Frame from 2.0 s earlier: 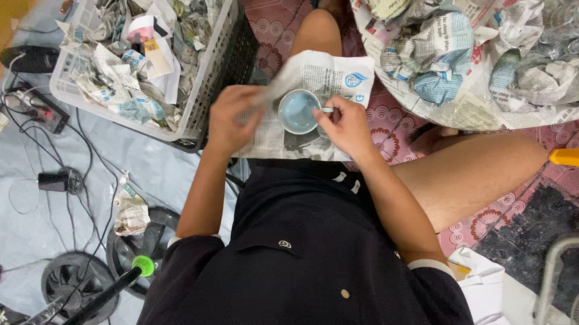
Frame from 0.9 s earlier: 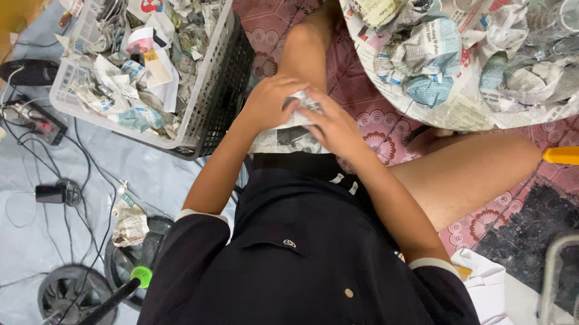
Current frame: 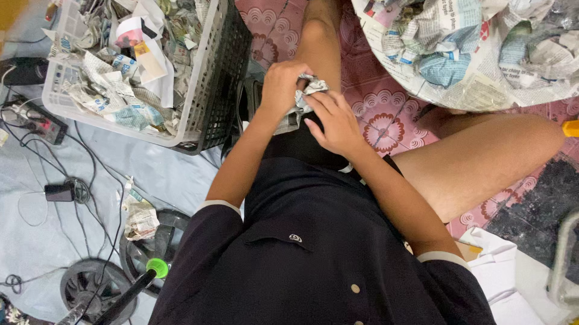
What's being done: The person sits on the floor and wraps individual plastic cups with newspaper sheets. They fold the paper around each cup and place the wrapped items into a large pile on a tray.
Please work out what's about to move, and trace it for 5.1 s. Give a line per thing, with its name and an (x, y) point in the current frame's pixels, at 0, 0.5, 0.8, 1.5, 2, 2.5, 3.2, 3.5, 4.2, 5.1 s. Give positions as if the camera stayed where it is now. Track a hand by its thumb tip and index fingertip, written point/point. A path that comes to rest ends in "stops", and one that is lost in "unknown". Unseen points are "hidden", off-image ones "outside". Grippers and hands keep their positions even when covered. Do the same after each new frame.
newspaper sheet with blue drop logo: (306, 97) (294, 105) (302, 94) (308, 87) (307, 87) (367, 116) (487, 68) (499, 69) stops
left hand: (305, 80)/(309, 74) (265, 125)/(269, 100) (285, 107)/(292, 103) (299, 108)/(296, 96) (299, 111)/(297, 102) (350, 118)/(345, 106) (401, 202)/(398, 189) (417, 175)/(410, 164) (244, 58)/(241, 60) (188, 89)/(180, 86)
right hand: (309, 123)/(308, 99) (309, 120)/(314, 104) (307, 117)/(310, 102) (306, 108)/(307, 100) (307, 113)/(306, 104) (384, 122)/(382, 116) (471, 98)/(477, 84) (468, 112)/(482, 92) (249, 146)/(240, 154) (238, 138)/(230, 145)

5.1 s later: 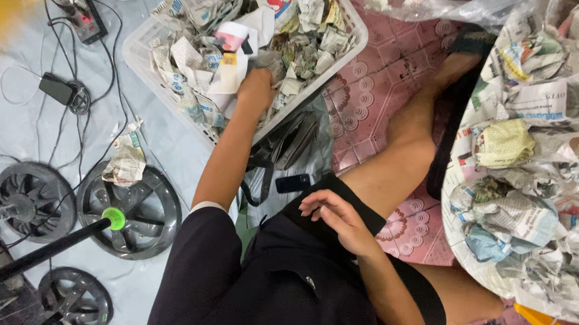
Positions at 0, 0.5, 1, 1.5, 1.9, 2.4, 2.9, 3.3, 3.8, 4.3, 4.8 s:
newspaper sheet with blue headline: (267, 65) (312, 86) (417, 237) (425, 254) (440, 276) (407, 278) (401, 279) (417, 281) (415, 283) (409, 248) (434, 259)
left hand: (275, 90)/(269, 82) (309, 72)/(306, 67) (437, 245)/(452, 221) (427, 241)/(438, 233) (438, 279)/(453, 273) (446, 262)/(444, 258) (441, 281)/(441, 273) (435, 320)/(434, 292) (422, 292)/(422, 283) (387, 220)/(391, 222) (410, 237)/(408, 239)
right hand: (323, 208)/(307, 202) (343, 204)/(329, 195) (405, 236)/(406, 228) (440, 270)/(436, 254) (448, 278)/(443, 260) (408, 295)/(398, 283) (412, 275)/(407, 270) (418, 270)/(417, 267) (425, 285)/(422, 259) (444, 272)/(440, 264) (456, 281)/(459, 281)

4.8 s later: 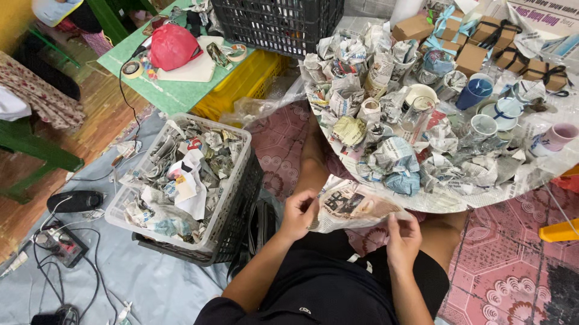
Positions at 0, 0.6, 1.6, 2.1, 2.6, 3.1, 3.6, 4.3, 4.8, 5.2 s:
newspaper sheet with blue headline: (355, 208) (323, 207) (318, 215) (328, 209) (333, 202) (334, 194) (327, 199) (344, 190) (332, 185) (329, 183)
small white cup: (385, 124) (385, 124) (385, 124) (385, 124) (374, 130) (381, 131) (402, 146) (340, 183) (333, 181) (334, 182)
left hand: (318, 200)/(320, 203) (278, 175)/(282, 176) (302, 177)/(292, 162) (332, 218)/(333, 184) (336, 203)/(337, 174) (336, 197)/(340, 173) (329, 196)/(331, 173) (331, 240)/(337, 217) (300, 222)/(308, 212) (295, 218)/(304, 197)
right hand: (392, 216)/(395, 215) (415, 231)/(384, 234) (347, 225)/(345, 217) (336, 211)/(340, 189) (388, 126)/(382, 128) (388, 131)/(389, 144) (417, 142)/(415, 144) (351, 184)/(353, 180) (332, 195)/(334, 178) (334, 198)/(333, 179)

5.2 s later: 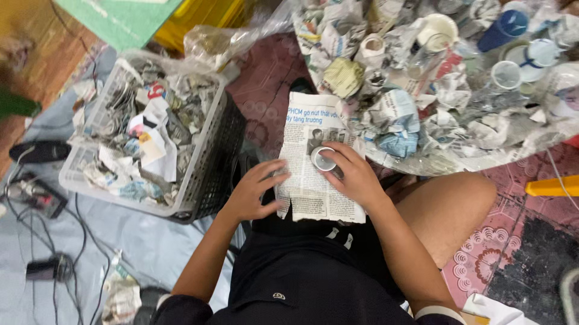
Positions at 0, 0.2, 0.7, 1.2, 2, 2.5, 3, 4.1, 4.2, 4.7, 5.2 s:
newspaper sheet with blue headline: (318, 158) (320, 158) (316, 143) (316, 144) (303, 132) (302, 132) (316, 134) (294, 166) (299, 174) (371, 156) (433, 66)
left hand: (278, 198)/(288, 176) (277, 186)/(293, 175) (302, 155)/(295, 142) (309, 181)/(307, 162) (299, 168)/(299, 158) (288, 123)/(280, 100) (299, 183)/(297, 160) (297, 187)/(287, 149) (304, 189)/(303, 150) (358, 173)/(397, 131) (424, 123)/(439, 80)
right hand: (323, 175)/(322, 154) (322, 171)/(326, 149) (317, 178)/(326, 143) (319, 183)/(322, 144) (317, 162)/(323, 154) (296, 158)/(315, 123) (309, 152)/(326, 119) (293, 195)/(293, 169) (295, 203)/(299, 175) (354, 180)/(366, 157) (419, 84)/(436, 63)

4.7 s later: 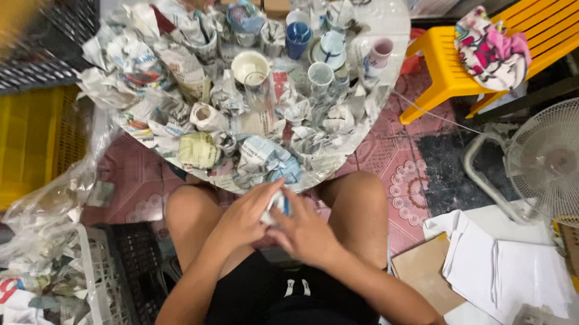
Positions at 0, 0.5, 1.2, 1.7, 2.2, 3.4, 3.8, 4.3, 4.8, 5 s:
newspaper sheet with blue headline: (276, 207) (286, 106) (271, 114) hidden hidden hidden hidden hidden hidden hidden
left hand: (274, 225)/(282, 178) (302, 158)/(288, 126) (290, 158)/(284, 132) (213, 224)/(206, 214) (114, 246)/(114, 243) (85, 254)/(83, 256) (97, 256)/(87, 254) (104, 248)/(97, 248) (113, 210)/(104, 206) (119, 215)/(111, 216)
right hand: (273, 236)/(273, 209) (284, 125)/(288, 103) (269, 125)/(269, 118) (227, 185)/(217, 182) (178, 299)/(158, 301) (177, 287)/(165, 285) (177, 284)/(166, 282) (177, 283)/(167, 281) (173, 284)/(162, 282) (176, 281)/(166, 279)

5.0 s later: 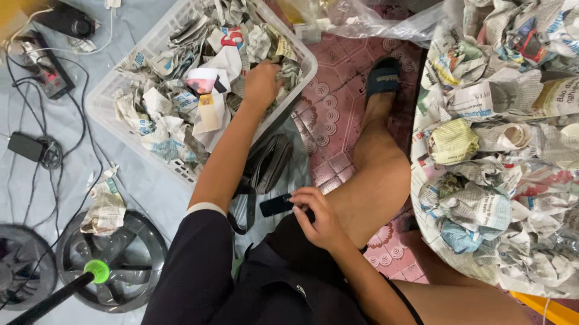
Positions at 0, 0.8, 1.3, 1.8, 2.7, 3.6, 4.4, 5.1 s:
small crumpled newspaper piece: (279, 79) (329, 221) (394, 272) (410, 261) (398, 269) (420, 248) (406, 246) (390, 231)
left hand: (282, 82)/(276, 75) (325, 213)/(328, 203) (412, 279)/(402, 262) (404, 260)/(406, 256) (405, 275)/(389, 262) (396, 228)/(387, 231) (396, 214)/(398, 206) (408, 241)/(413, 211)
right hand: (296, 210)/(294, 201) (342, 220)/(331, 210) (392, 265)/(389, 266) (421, 266)/(418, 265) (381, 286)/(412, 279) (451, 271)/(449, 261) (448, 266)/(443, 251) (385, 252)/(388, 246)

